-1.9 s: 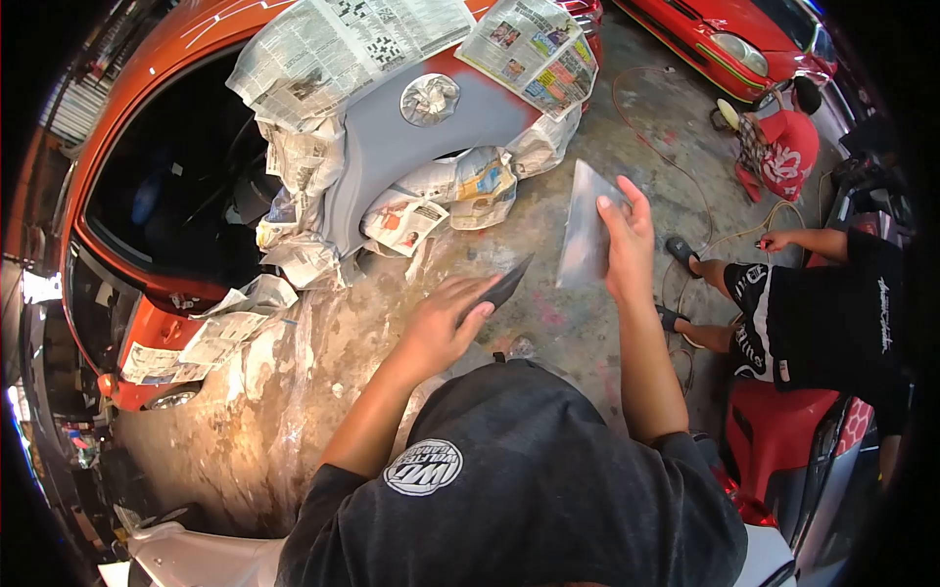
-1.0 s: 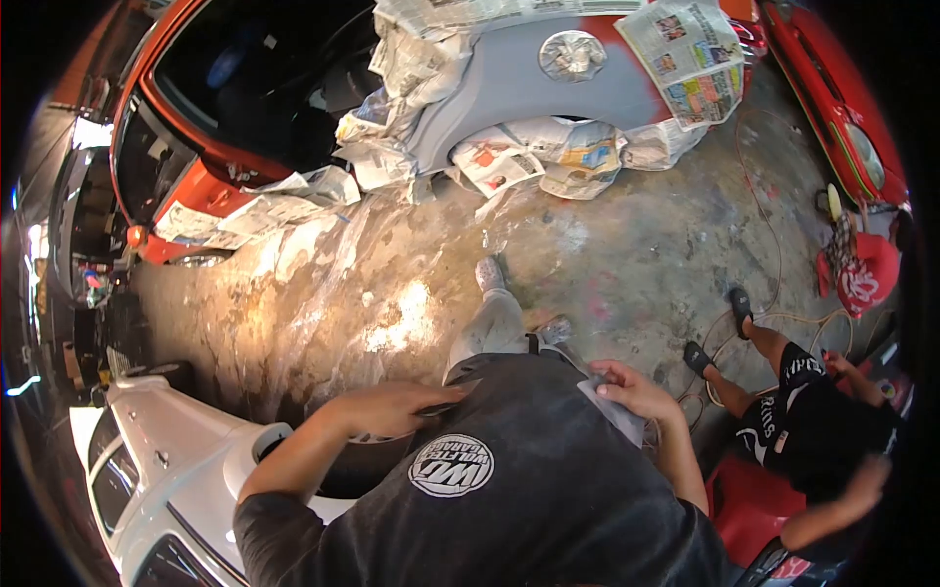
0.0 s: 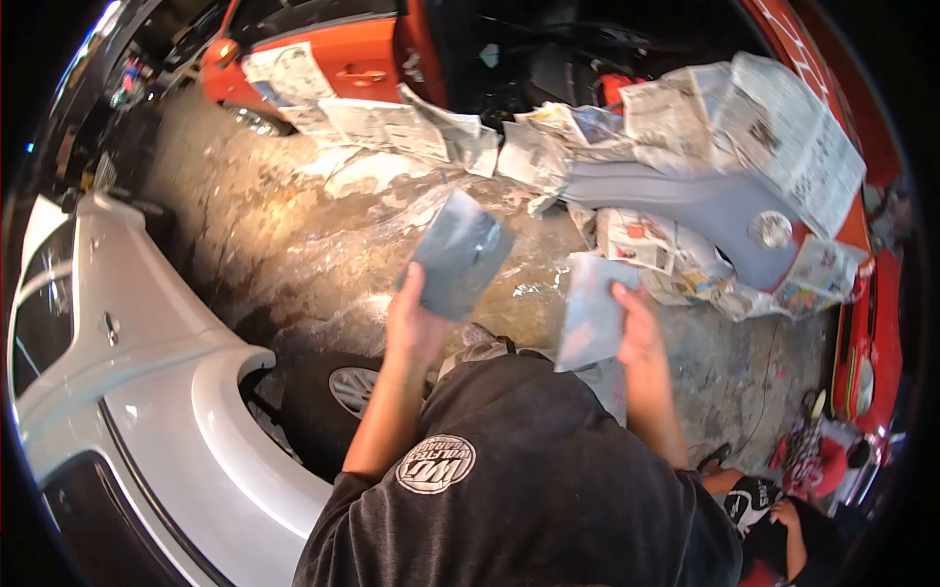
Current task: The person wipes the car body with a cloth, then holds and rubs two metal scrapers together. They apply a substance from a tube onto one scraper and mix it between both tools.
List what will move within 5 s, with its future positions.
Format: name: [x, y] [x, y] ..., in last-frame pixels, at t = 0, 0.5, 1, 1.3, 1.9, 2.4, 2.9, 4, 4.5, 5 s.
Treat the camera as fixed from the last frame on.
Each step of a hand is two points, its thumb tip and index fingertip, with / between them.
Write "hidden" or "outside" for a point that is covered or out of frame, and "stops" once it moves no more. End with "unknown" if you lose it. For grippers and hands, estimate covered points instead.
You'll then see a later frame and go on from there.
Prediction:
dark metal scraper: [463, 254] [359, 224] [376, 297] [296, 256] [200, 207] [222, 216] [255, 245] [175, 209] [164, 202] [139, 180]
light silver metal scraper: [595, 311] [455, 228] [454, 221] [439, 163] [288, 138] [260, 124] [190, 151] [207, 125] [186, 129] [142, 118]
left hand: [411, 264]/[436, 244] [349, 256]/[352, 236] [374, 299]/[379, 299] [280, 263]/[287, 261] [204, 214]/[199, 214] [221, 223]/[221, 224] [253, 245]/[258, 250] [171, 209]/[173, 215] [162, 202]/[163, 208] [136, 180]/[137, 185]
right hand: [611, 290]/[605, 270] [458, 214]/[454, 211] [460, 218]/[465, 219] [429, 159]/[443, 161] [280, 129]/[285, 134] [254, 117]/[259, 120] [186, 150]/[190, 151] [205, 127]/[211, 123] [183, 129]/[188, 126] [182, 124]/[187, 121]

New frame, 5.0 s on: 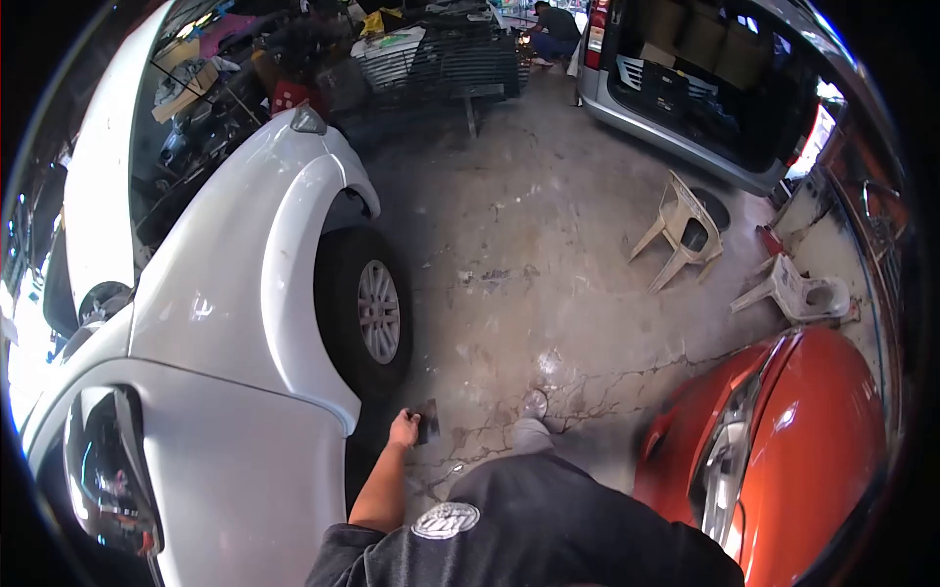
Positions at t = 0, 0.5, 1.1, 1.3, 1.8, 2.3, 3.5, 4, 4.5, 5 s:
dark metal scraper: [426, 423] [409, 310] [399, 213] [420, 163] [423, 90] [392, 77] [341, 73] [335, 69] [333, 63] [322, 58]
light silver metal scraper: [619, 356] [560, 68] [500, 79] [488, 82] [466, 89] [390, 71] [341, 72] [340, 63] [334, 59] [326, 52]
left hand: [417, 416]/[410, 413] [431, 403]/[423, 408] [395, 202]/[390, 206] [415, 153]/[414, 158] [416, 89]/[418, 89] [387, 73]/[391, 78] [336, 72]/[337, 75] [332, 68]/[331, 72] [332, 62]/[334, 64] [320, 57]/[321, 59]
right hand: [612, 499]/[619, 492] [566, 63]/[575, 48] [566, 255]/[569, 264] [559, 234]/[563, 243] [474, 85]/[472, 86] [400, 66]/[396, 68] [359, 59]/[361, 62] [343, 57]/[346, 57] [332, 54]/[334, 56] [337, 45]/[339, 47]

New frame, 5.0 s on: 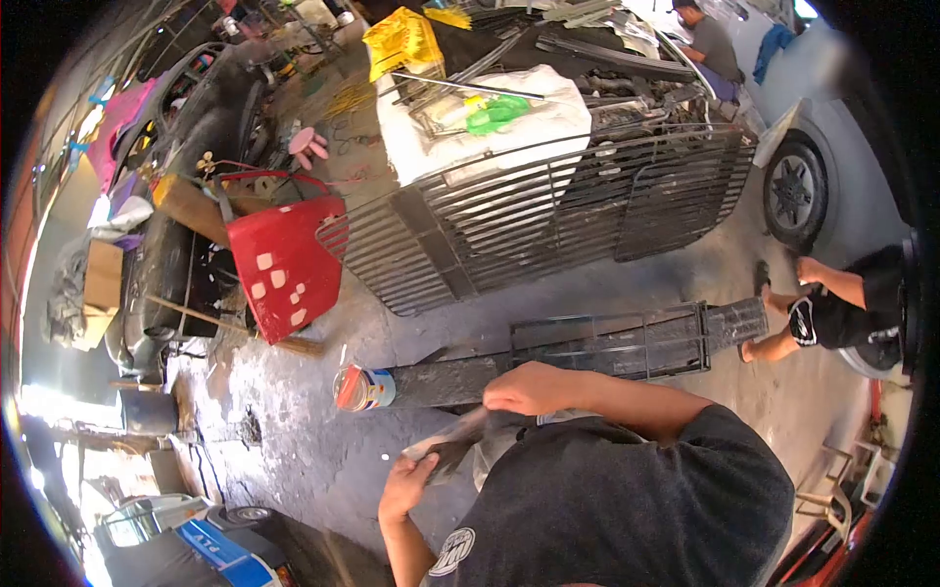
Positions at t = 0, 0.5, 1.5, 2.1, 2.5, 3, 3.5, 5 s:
dark metal scraper: [445, 459] [490, 400] [406, 404] [469, 411] [435, 421] [468, 421] [392, 473] [287, 448]
light silver metal scraper: [448, 434] [502, 392] [410, 380] [433, 392] [452, 401] [479, 408] [394, 462] [277, 420]
left hand: [430, 456]/[434, 447] [488, 412]/[489, 402] [401, 406]/[408, 394] [478, 418]/[482, 408] [416, 426]/[419, 413] [468, 430]/[468, 418] [378, 479]/[382, 471] [268, 436]/[279, 430]
right hand: [497, 407]/[502, 402] [510, 403]/[497, 367] [549, 356]/[538, 334] [489, 416]/[494, 404] [514, 389]/[521, 378] [493, 429]/[484, 398] [435, 457]/[444, 446] [377, 400]/[378, 396]

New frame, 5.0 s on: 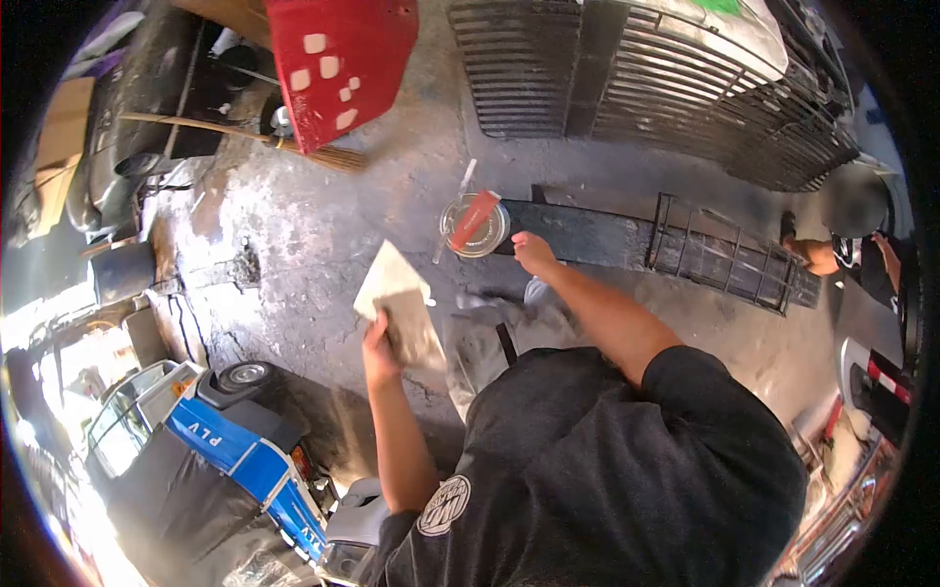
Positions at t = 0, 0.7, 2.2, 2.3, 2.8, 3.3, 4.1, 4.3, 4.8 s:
dark metal scraper: [413, 329] [437, 237] [447, 274] [448, 273] [449, 277] [488, 286] [517, 303] [517, 301] [477, 290]
light silver metal scraper: [391, 279] [450, 200] [472, 260] [473, 260] [474, 268] [512, 286] [529, 294] [530, 291] [480, 254]
round metal can lid: [474, 225] [474, 225] [474, 216] [474, 216] [476, 223] [521, 236] [545, 233] stops
red hardener tube: [473, 220] [473, 220] [473, 220] [473, 220] [477, 224] [526, 234] [545, 229] stops
white mixing stick: [466, 182] [466, 182] [466, 182] [466, 182] [471, 187] [522, 187] [526, 202] stops
left hand: [377, 311]/[388, 294] [432, 212]/[442, 218] [450, 259]/[450, 230] [449, 257]/[449, 232] [450, 262]/[449, 237] [486, 280]/[494, 240] [511, 296]/[511, 282] [511, 292]/[511, 282] [462, 272]/[472, 269]
right hand: [517, 245]/[514, 240] [499, 243]/[501, 238] [502, 234]/[507, 238] [500, 236]/[506, 239] [502, 243]/[502, 246] [553, 251]/[551, 251] [567, 234]/[570, 236] [562, 233]/[566, 234] [557, 290]/[565, 287]

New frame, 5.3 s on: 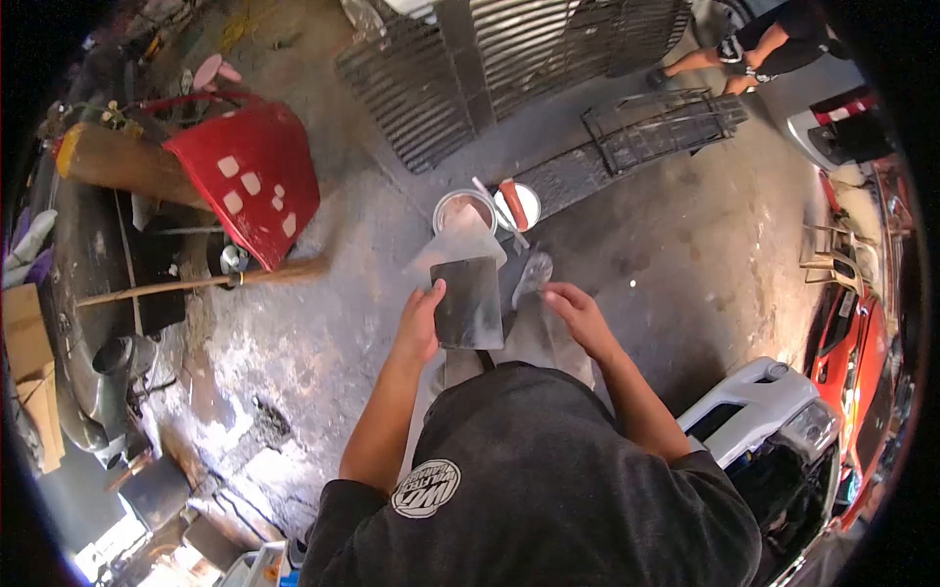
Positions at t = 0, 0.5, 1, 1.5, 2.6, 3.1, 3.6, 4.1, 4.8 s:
dark metal scraper: [467, 302] [462, 347] [366, 349] [339, 350] [365, 372] [393, 270] [429, 190] [362, 202] [345, 341]
light silver metal scraper: [457, 247] [508, 259] [518, 306] [481, 227] [460, 219] [479, 211] [463, 219] [442, 244] [407, 339]
left hand: [440, 281]/[453, 284] [433, 317]/[458, 312] [355, 351]/[355, 328] [331, 352]/[339, 341] [355, 372]/[361, 370] [386, 262]/[389, 262] [400, 173]/[427, 174] [332, 195]/[355, 172] [322, 332]/[342, 300]
right hand: [550, 300]/[545, 294] [560, 254]/[538, 250] [530, 302]/[524, 274] [495, 224]/[499, 212] [466, 215]/[469, 211] [488, 203]/[492, 197] [487, 222]/[483, 186] [521, 287]/[495, 256] [435, 379]/[382, 367]

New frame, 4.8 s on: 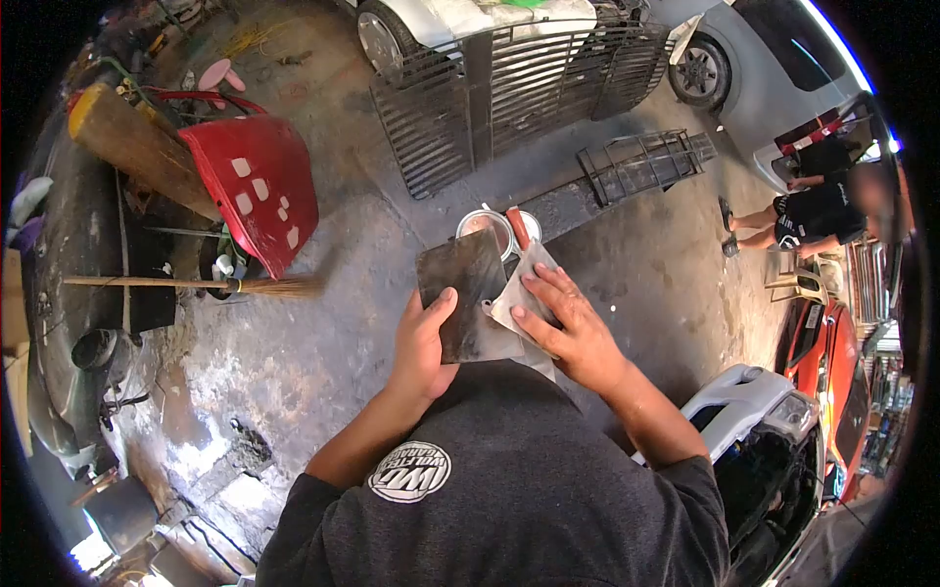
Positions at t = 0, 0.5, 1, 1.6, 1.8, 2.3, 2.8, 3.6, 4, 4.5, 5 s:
dark metal scraper: [468, 296] [461, 297] [440, 253] [426, 253] [431, 257] [436, 238] [454, 253] [502, 254] [481, 260] [483, 284] [480, 290]
light silver metal scraper: [527, 293] [531, 282] [514, 254] [496, 272] [514, 274] [553, 277] [532, 284] [508, 209] [472, 226] [467, 260] [497, 276]
red hardener tube: [517, 227] [517, 227] [517, 227] [517, 227] [517, 227] [517, 227] [517, 227] [517, 227] [517, 227] [514, 218] [550, 236]
left hand: [454, 285]/[463, 262] [444, 287]/[455, 263] [434, 261]/[431, 240] [416, 245]/[418, 222] [409, 245]/[420, 225] [423, 233]/[421, 214] [441, 244]/[436, 220] [497, 248]/[492, 238] [476, 253]/[464, 253] [477, 276]/[467, 285] [473, 285]/[464, 284]
right hand: [540, 333]/[513, 314] [556, 325]/[519, 315] [517, 306]/[487, 279] [513, 319]/[478, 302] [535, 305]/[517, 271] [555, 309]/[562, 266] [543, 318]/[522, 289] [553, 211]/[527, 213] [533, 236]/[533, 240] [513, 216]/[520, 216] [551, 207]/[552, 210]

